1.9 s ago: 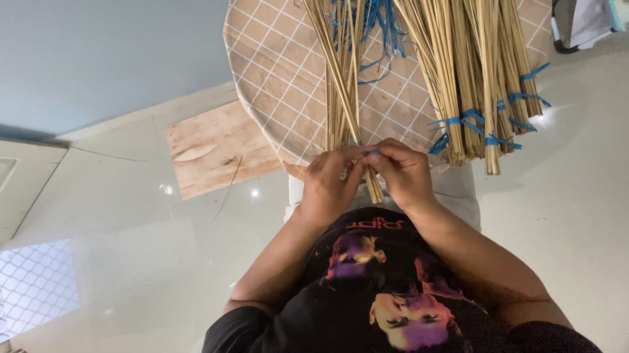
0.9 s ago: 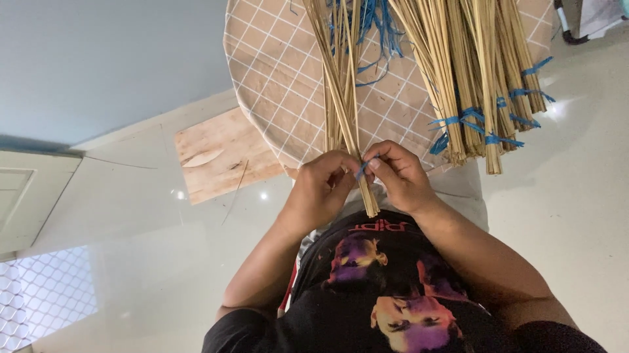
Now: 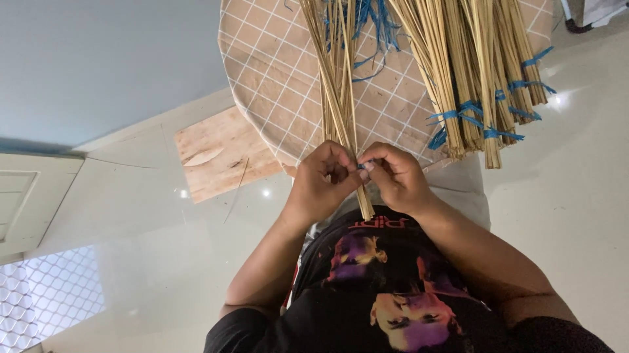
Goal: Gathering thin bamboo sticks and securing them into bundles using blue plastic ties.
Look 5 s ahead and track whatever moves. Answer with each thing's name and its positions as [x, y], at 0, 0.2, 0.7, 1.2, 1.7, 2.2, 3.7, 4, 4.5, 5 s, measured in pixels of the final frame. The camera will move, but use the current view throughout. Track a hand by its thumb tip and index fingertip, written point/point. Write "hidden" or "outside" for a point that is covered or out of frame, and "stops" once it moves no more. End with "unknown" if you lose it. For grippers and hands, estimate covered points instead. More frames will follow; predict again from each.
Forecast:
tied bundle of bamboo sticks: [335, 110] [334, 110] [336, 105] [339, 105] [338, 110] [342, 94] [205, 36] [158, 55] [364, 38] [452, 37]
bunch of loose bamboo sticks: [332, 86] [332, 86] [332, 86] [332, 86] [332, 86] [332, 86] [332, 86] [332, 86] [332, 86] [328, 59]
blue plastic tie: [361, 168] [360, 170] hidden hidden hidden [369, 159] hidden hidden [432, 154] [460, 118]
left hand: [364, 177]/[349, 169] [361, 179]/[359, 159] [353, 176]/[359, 164] [354, 173]/[364, 164] [355, 175]/[360, 171] [344, 167]/[343, 168] [285, 99]/[278, 94] [292, 111]/[288, 115] [353, 155]/[345, 142] [338, 134]/[312, 101]
right hand: [367, 163]/[361, 163] [368, 163]/[360, 165] [366, 167]/[355, 168] [366, 171]/[359, 173] [366, 174]/[361, 180] [387, 154]/[381, 150] [397, 185]/[389, 185] [395, 188]/[389, 178] [446, 171]/[433, 153] [460, 140]/[477, 103]

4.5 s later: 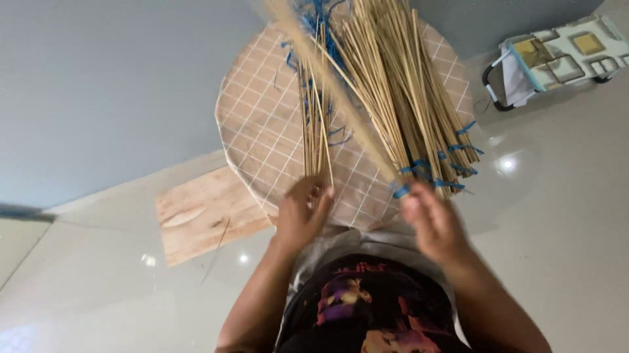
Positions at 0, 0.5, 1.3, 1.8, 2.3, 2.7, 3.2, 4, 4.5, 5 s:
tied bundle of bamboo sticks: [339, 98] [408, 98] [336, 121] [336, 121] [341, 112] [415, 64] [413, 98] hidden hidden hidden
bunch of loose bamboo sticks: [314, 123] [306, 115] [297, 123] [298, 126] [299, 117] [301, 129] [294, 125] [264, 130] [297, 126] [297, 128]
blue plastic tie: [401, 191] [420, 161] [368, 187] [368, 187] hidden hidden hidden hidden hidden hidden
left hand: [334, 192]/[327, 182] [320, 176]/[296, 148] [306, 169]/[299, 165] [308, 166]/[305, 165] [312, 161]/[305, 160] [317, 163]/[307, 163] [312, 161]/[303, 165] [283, 175]/[291, 165] [298, 177]/[299, 180] [299, 188]/[310, 190]
right hand: [414, 204]/[402, 190] [423, 179]/[433, 148] [411, 175]/[417, 147] [385, 177]/[392, 149] [370, 189]/[359, 178] [438, 169]/[421, 151] [418, 165]/[411, 149] [400, 190]/[391, 177] [366, 131]/[368, 106] [318, 88]/[338, 104]

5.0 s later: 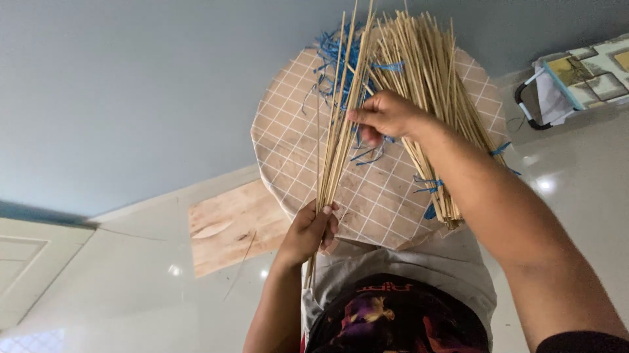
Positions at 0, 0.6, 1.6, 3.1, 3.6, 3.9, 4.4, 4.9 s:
bunch of loose bamboo sticks: [334, 152] [292, 156] [312, 135] [286, 137] [286, 132] [314, 101] [420, 68] [338, 87]
single thin bamboo stick: hidden [384, 48] [342, 112] hidden hidden hidden hidden hidden
left hand: [325, 207]/[335, 209] [294, 215]/[298, 226] [321, 190]/[325, 204] [297, 167]/[305, 180] [295, 166]/[304, 179] [330, 175]/[330, 192] [394, 203]/[364, 144] [355, 167]/[367, 165]
right hand: [348, 113]/[365, 129] [417, 17]/[419, 42] [334, 96]/[355, 112] [352, 111]/[363, 117] [346, 178]/[352, 174] [358, 211]/[360, 164] [370, 137]/[380, 171] [348, 194]/[349, 161]

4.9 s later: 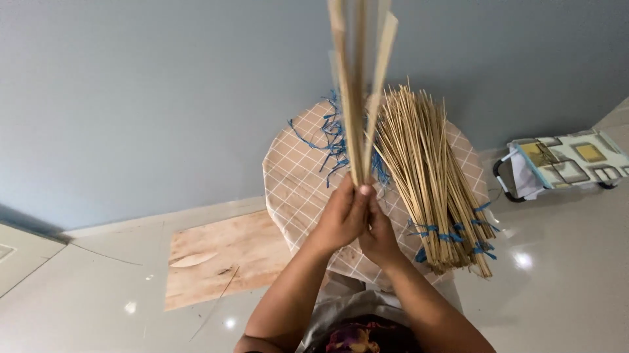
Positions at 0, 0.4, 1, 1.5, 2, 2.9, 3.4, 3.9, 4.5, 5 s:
bunch of loose bamboo sticks: [358, 123] [372, 152] [344, 156] [331, 161] [351, 150] [324, 156] [378, 153] [336, 160] [342, 161] [325, 145]
left hand: [367, 187]/[377, 188] [380, 201]/[384, 206] [365, 213]/[369, 208] [347, 215]/[352, 211] [358, 221]/[363, 231] [343, 223]/[350, 224] [364, 231]/[369, 240] [340, 222]/[349, 229] [343, 226]/[352, 233] [334, 222]/[344, 226]
right hand: [352, 217]/[355, 189] [354, 228]/[348, 220] [357, 229]/[349, 246] [363, 231]/[364, 225] [380, 212]/[370, 216] [391, 210]/[385, 209] [371, 213]/[365, 219] [409, 198]/[403, 204] [387, 202]/[382, 200] [370, 208]/[364, 214]

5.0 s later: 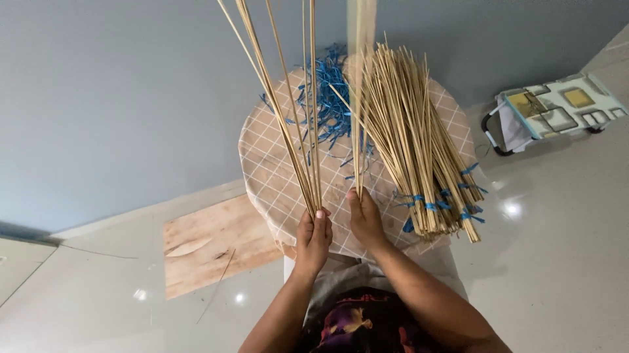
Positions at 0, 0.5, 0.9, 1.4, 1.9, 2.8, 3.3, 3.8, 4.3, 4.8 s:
bunch of loose bamboo sticks: [298, 132] [298, 128] [342, 128] [387, 157] [369, 146] [404, 114] [399, 106] [384, 109] [409, 107] [395, 100]
left hand: [317, 211]/[328, 215] [318, 212]/[328, 218] [336, 217]/[344, 225] [331, 215]/[341, 223] [344, 224]/[354, 233] [318, 214]/[334, 217] [333, 211]/[342, 219] [330, 211]/[337, 217] stops
right hand: [352, 193]/[348, 199] [361, 193]/[351, 203] [343, 194]/[339, 192] [367, 183]/[361, 185] [354, 191]/[352, 206] [354, 191]/[351, 207] [349, 203]/[337, 216] [360, 202]/[351, 201] [349, 201]/[340, 197] [361, 191]/[348, 196]

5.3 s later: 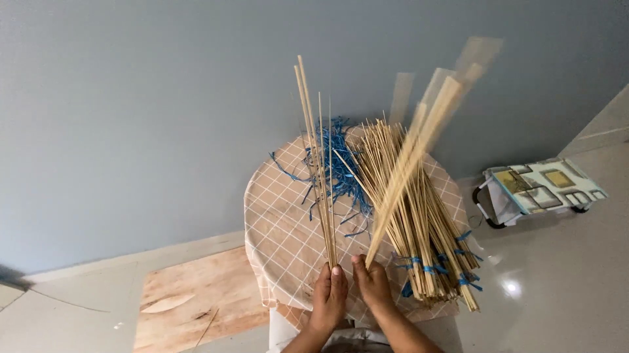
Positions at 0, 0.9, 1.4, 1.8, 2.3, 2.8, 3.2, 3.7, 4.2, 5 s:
bunch of loose bamboo sticks: [405, 176] [424, 180] [430, 207] [418, 193] [415, 184] [407, 189] [390, 178] [247, 196] [256, 184] [238, 195]
left hand: [336, 269]/[344, 280] [335, 263]/[346, 274] [357, 278]/[362, 288] [334, 269]/[346, 281] [351, 275]/[357, 291] [349, 276]/[355, 289] [357, 283]/[357, 277] [337, 256]/[335, 240] [333, 228]/[333, 238] [323, 238]/[329, 260]
right hand: [357, 258]/[356, 277] [372, 252]/[361, 258] [362, 264]/[360, 272] [397, 260]/[368, 261] [365, 265]/[356, 267] [385, 262]/[358, 255] [361, 266]/[353, 270] [330, 276]/[322, 247] [352, 269]/[367, 243] [339, 277]/[336, 284]

